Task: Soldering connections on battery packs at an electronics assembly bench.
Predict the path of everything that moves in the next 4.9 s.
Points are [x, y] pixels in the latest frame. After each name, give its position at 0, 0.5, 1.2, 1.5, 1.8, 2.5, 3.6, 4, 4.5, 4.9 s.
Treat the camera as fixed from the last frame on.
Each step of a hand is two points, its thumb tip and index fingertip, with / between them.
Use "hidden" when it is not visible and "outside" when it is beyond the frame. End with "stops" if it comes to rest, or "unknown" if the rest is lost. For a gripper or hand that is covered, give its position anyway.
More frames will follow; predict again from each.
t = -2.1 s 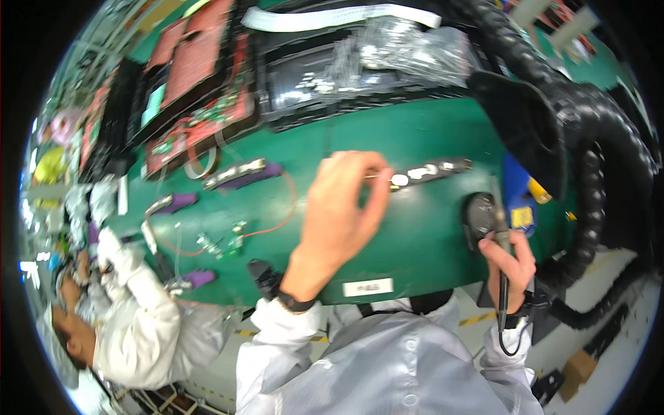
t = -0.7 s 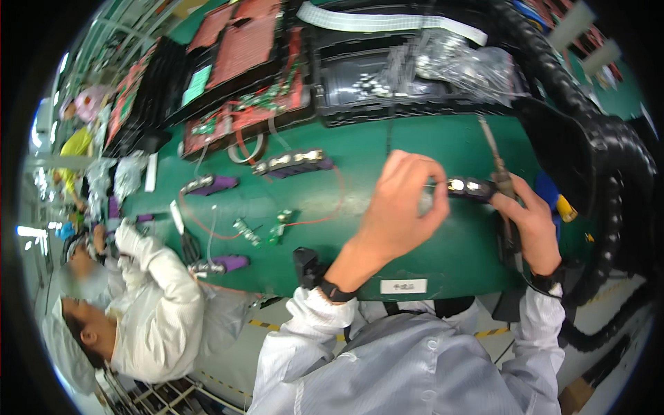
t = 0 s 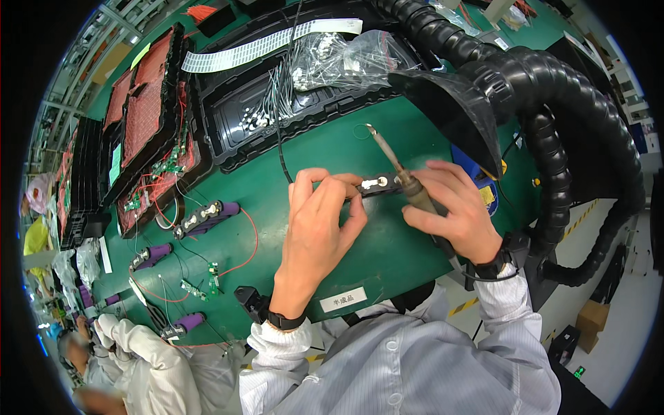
soldering iron: [417, 194] [434, 197] [413, 182] [418, 181] [414, 188] [440, 212] [470, 214] [465, 218] [462, 220] [459, 221]
solder wire in black sleeve: [280, 140] [277, 140] [276, 152] [291, 147] [290, 151] [291, 148] [300, 155] [291, 142] stops
left hand: [354, 204]/[353, 196] [348, 204]/[349, 196] [361, 197]/[358, 189] [373, 198]/[370, 189] [364, 202]/[363, 197] [363, 201]/[362, 195] [374, 199]/[373, 190] [358, 200]/[357, 198] stops
right hand: [421, 216]/[406, 210] [426, 228]/[418, 210] [397, 201]/[396, 188] [398, 199]/[399, 179] [392, 208]/[396, 189] [423, 233]/[426, 204] [457, 215]/[464, 191] [444, 220]/[458, 199] unknown

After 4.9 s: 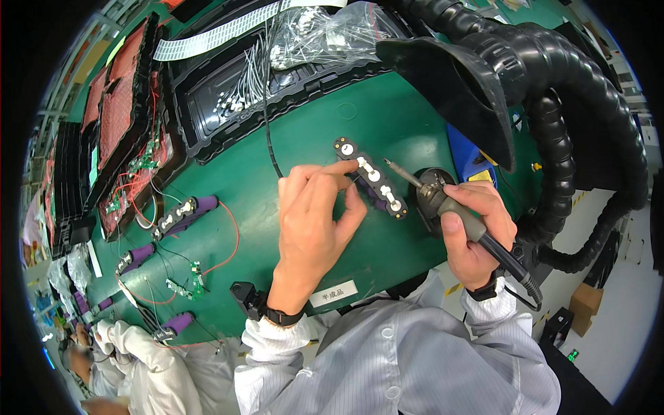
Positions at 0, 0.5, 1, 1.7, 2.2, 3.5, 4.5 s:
soldering iron: [459, 215] [441, 211] [438, 213] [436, 219] [437, 220] [429, 227] [436, 226]
left hand: [344, 189]/[342, 187] [347, 191]/[345, 188] [350, 191]/[349, 188] [353, 191]/[352, 186] [352, 189]/[353, 184] [360, 189]/[359, 179] [358, 187]/[359, 178]
right hand: [434, 212]/[452, 191] [423, 208]/[436, 192] [420, 209]/[432, 194] [418, 215]/[429, 199] [421, 216]/[431, 199] [414, 221]/[420, 202] [420, 221]/[428, 201]

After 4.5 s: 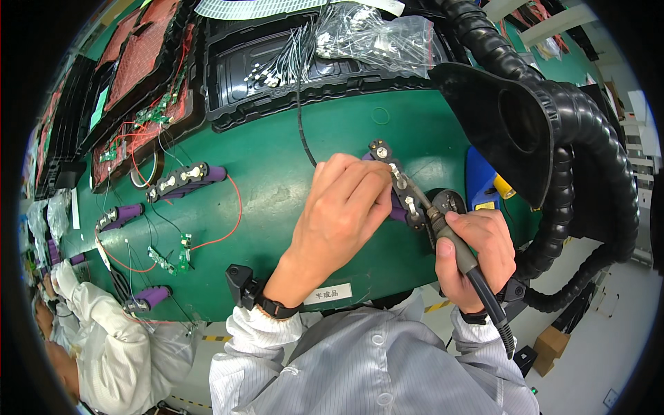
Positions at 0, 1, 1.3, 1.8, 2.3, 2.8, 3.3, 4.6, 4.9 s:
soldering iron: [452, 243] [463, 265] [449, 222] [433, 186] [429, 185] [466, 232] [460, 235] [456, 240] [462, 242]
purple battery pack with black end caps: [397, 185] [397, 185] [397, 185] [391, 165] [389, 154] stops
solder wire in black sleeve: [300, 120] [306, 107] [311, 108] [313, 118] [314, 109] [313, 110] [310, 114] [304, 113] [322, 117]
left hand: [380, 192]/[387, 182] [367, 183]/[376, 175] [372, 182]/[380, 176] [379, 199]/[383, 190] [379, 197]/[382, 191] [383, 190]/[389, 184] [385, 188]/[395, 180] [392, 189]/[401, 176] [385, 190]/[401, 176]
right hand: [437, 236]/[451, 219] [447, 271]/[456, 259] [413, 243]/[430, 236] [407, 203]/[410, 190] [397, 198]/[408, 187] [442, 247]/[459, 222] [440, 234]/[457, 213] stops

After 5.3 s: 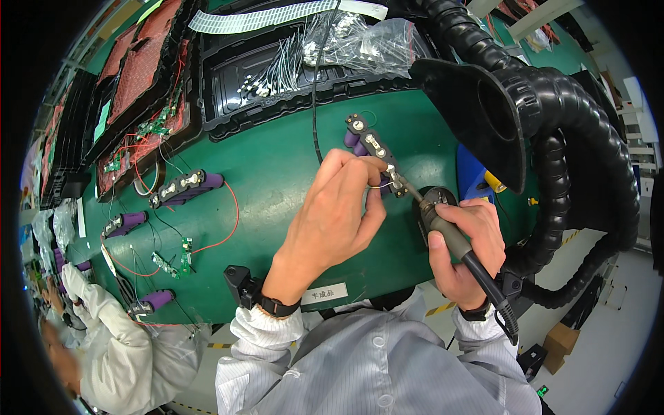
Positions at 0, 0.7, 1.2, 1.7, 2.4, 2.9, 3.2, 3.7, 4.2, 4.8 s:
soldering iron: [450, 234] [453, 234] [447, 233] [447, 235] [449, 235] [451, 237] [474, 254] [460, 267] [473, 270] [468, 265]
solder wire in black sleeve: [314, 120] [310, 119] [294, 121] [291, 121] [293, 120] [293, 121] [296, 118] [300, 109] [294, 97] [321, 77]
left hand: [370, 194]/[374, 180] [366, 190]/[371, 181] [374, 190]/[379, 180] [376, 188]/[380, 178] [376, 186]/[382, 176] [375, 185]/[381, 175] [375, 184]/[382, 175] [370, 179]/[378, 171] [364, 172]/[384, 144] [337, 165]/[379, 131]
right hand: [430, 232]/[440, 210] [433, 235]/[444, 211] [427, 232]/[439, 209] [427, 233]/[438, 210] [429, 234]/[441, 211] [429, 234]/[440, 211] [456, 252]/[470, 230] [445, 275]/[450, 262] [450, 276]/[460, 266] [447, 271]/[456, 264]

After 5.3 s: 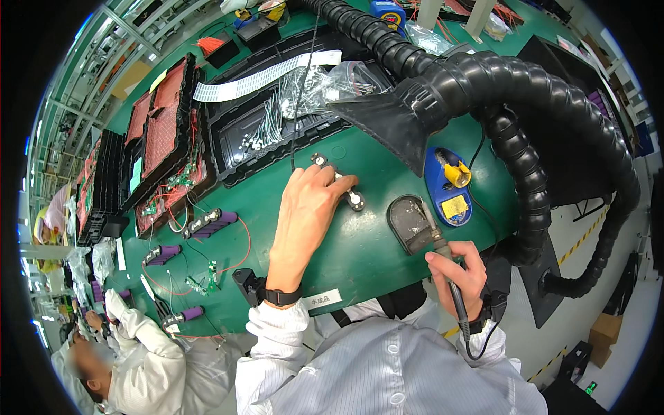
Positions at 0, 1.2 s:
soldering iron: [445, 257] [341, 228]
purple battery pack with black end caps: [338, 182] [308, 230]
solder wire in black sleeve: [295, 124] [264, 160]
left hand: [339, 197]/[352, 181] [289, 236]/[286, 213]
right hand: [432, 265]/[429, 254] [327, 251]/[325, 245]

